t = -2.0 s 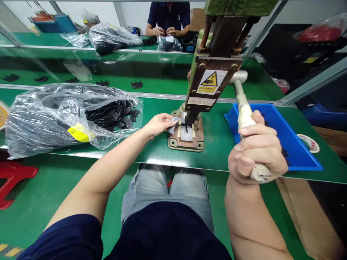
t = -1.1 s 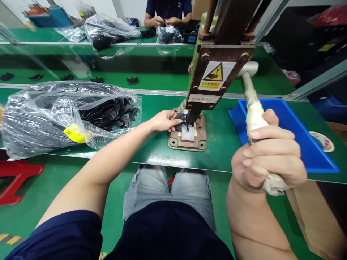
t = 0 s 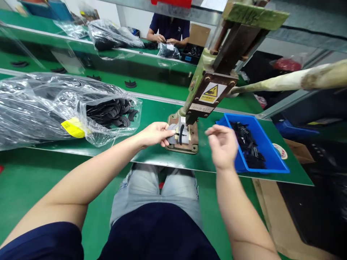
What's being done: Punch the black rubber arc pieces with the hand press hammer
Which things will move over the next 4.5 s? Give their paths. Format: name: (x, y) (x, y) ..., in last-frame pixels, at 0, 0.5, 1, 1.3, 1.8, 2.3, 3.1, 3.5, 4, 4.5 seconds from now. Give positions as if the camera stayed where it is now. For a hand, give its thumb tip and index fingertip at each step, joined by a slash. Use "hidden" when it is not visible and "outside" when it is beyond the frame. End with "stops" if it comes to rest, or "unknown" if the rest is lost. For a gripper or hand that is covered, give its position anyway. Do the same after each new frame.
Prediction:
black rubber arc piece: (172, 134) (175, 150) (167, 149) (171, 154) (174, 150) (164, 94) (123, 85) stops
black rubber arc piece with clip: (181, 134) (186, 152) (178, 146) (177, 149) (182, 151) hidden hidden hidden hidden hidden
left hand: (179, 132)/(169, 134) (185, 150)/(173, 152) (176, 150)/(168, 148) (175, 149)/(167, 150) (177, 144)/(168, 146) (165, 93)/(164, 98) (119, 135)/(153, 133) (126, 138)/(142, 149) (131, 131)/(139, 140) (143, 135)/(143, 140)
right hand: (211, 134)/(216, 126) (179, 152)/(180, 150) (178, 156)/(176, 154) (176, 157)/(175, 155) (183, 155)/(183, 148) (203, 153)/(203, 148) (200, 152)/(201, 148) (236, 158)/(233, 155) unknown

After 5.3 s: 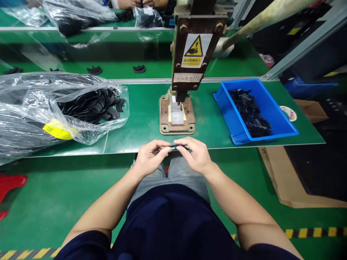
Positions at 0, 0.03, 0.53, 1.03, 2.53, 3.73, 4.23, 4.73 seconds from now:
tape-wrapped press lever: (268, 18) (268, 18) (268, 18) hidden (237, 89) (234, 89) stops
narrow black plastic clip: (173, 147) (173, 147) (174, 147) (175, 108) hidden hidden hidden hidden
black rubber arc piece: hidden hidden hidden hidden (132, 105) (172, 109) (176, 108) (176, 108)
left hand: (169, 149)/(169, 145) (169, 149)/(169, 146) (167, 151)/(168, 147) (170, 110)/(173, 109) (134, 110)/(129, 105) (180, 107)/(176, 107) (124, 110)/(128, 106) (113, 112)/(116, 109)

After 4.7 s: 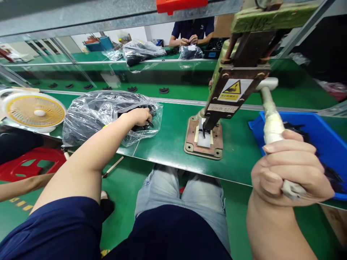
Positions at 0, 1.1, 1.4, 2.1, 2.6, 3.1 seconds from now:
tape-wrapped press lever: (274, 129) (275, 130) (275, 129) outside stops
black rubber arc piece: (204, 132) (204, 132) (204, 132) (199, 134) (201, 157) (195, 160)
black rubber arc piece: (150, 121) (197, 128) (195, 129) (193, 133) (194, 152) (189, 157)
left hand: (147, 124)/(150, 122) (201, 129)/(193, 128) (202, 130)/(194, 129) (200, 131)/(190, 133) (201, 154)/(189, 153) (195, 153)/(186, 148)

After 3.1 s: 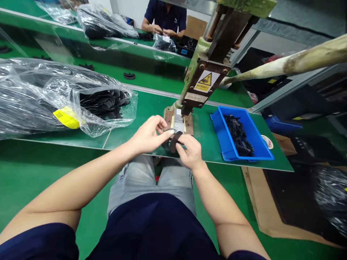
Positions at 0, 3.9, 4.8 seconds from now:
black rubber arc piece: (168, 142) (158, 82) (158, 82)
pile of black rubber arc pieces: (105, 103) (121, 104) (123, 107)
left hand: (175, 136)/(167, 133) (124, 98)/(111, 95) (174, 136)/(174, 129)
right hand: (176, 145)/(174, 142) (240, 132)/(242, 125) (188, 137)/(184, 133)

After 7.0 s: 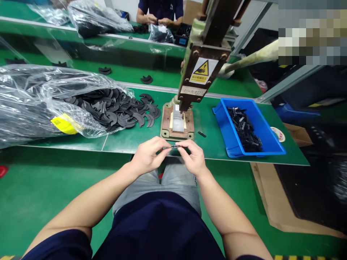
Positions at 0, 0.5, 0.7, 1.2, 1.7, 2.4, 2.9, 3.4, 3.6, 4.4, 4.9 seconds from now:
tape-wrapped press lever: (271, 52) (333, 29) (303, 59) (233, 110) (235, 107) (234, 109) stops
narrow black plastic clip: (174, 147) (177, 115) (179, 115) (178, 116) hidden hidden hidden hidden hidden hidden hidden
black rubber arc piece: hidden hidden hidden hidden hidden (152, 93) (152, 86) (158, 127) (158, 121) (176, 119) (176, 118)
left hand: (171, 153)/(171, 150) (171, 117)/(174, 116) (173, 119)/(178, 118) (172, 118)/(177, 118) (143, 96)/(146, 90) (150, 96)/(150, 93) (149, 89)/(149, 86) (155, 128)/(158, 127) (161, 125)/(156, 127) (181, 114)/(171, 116) (181, 116)/(174, 115)

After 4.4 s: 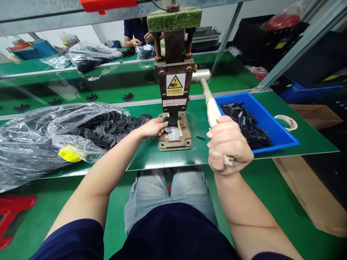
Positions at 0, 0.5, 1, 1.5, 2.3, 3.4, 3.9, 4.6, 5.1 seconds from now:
black rubber arc piece: hidden hidden hidden hidden hidden (149, 123) (145, 121) (156, 128) (161, 123)
left hand: (173, 124)/(164, 127) (174, 125)/(167, 125) (174, 126)/(169, 126) (173, 127)/(169, 126) (167, 113)/(168, 126) (150, 131)/(151, 129) (142, 128)/(144, 127) (156, 131)/(155, 131) (166, 129)/(162, 128)

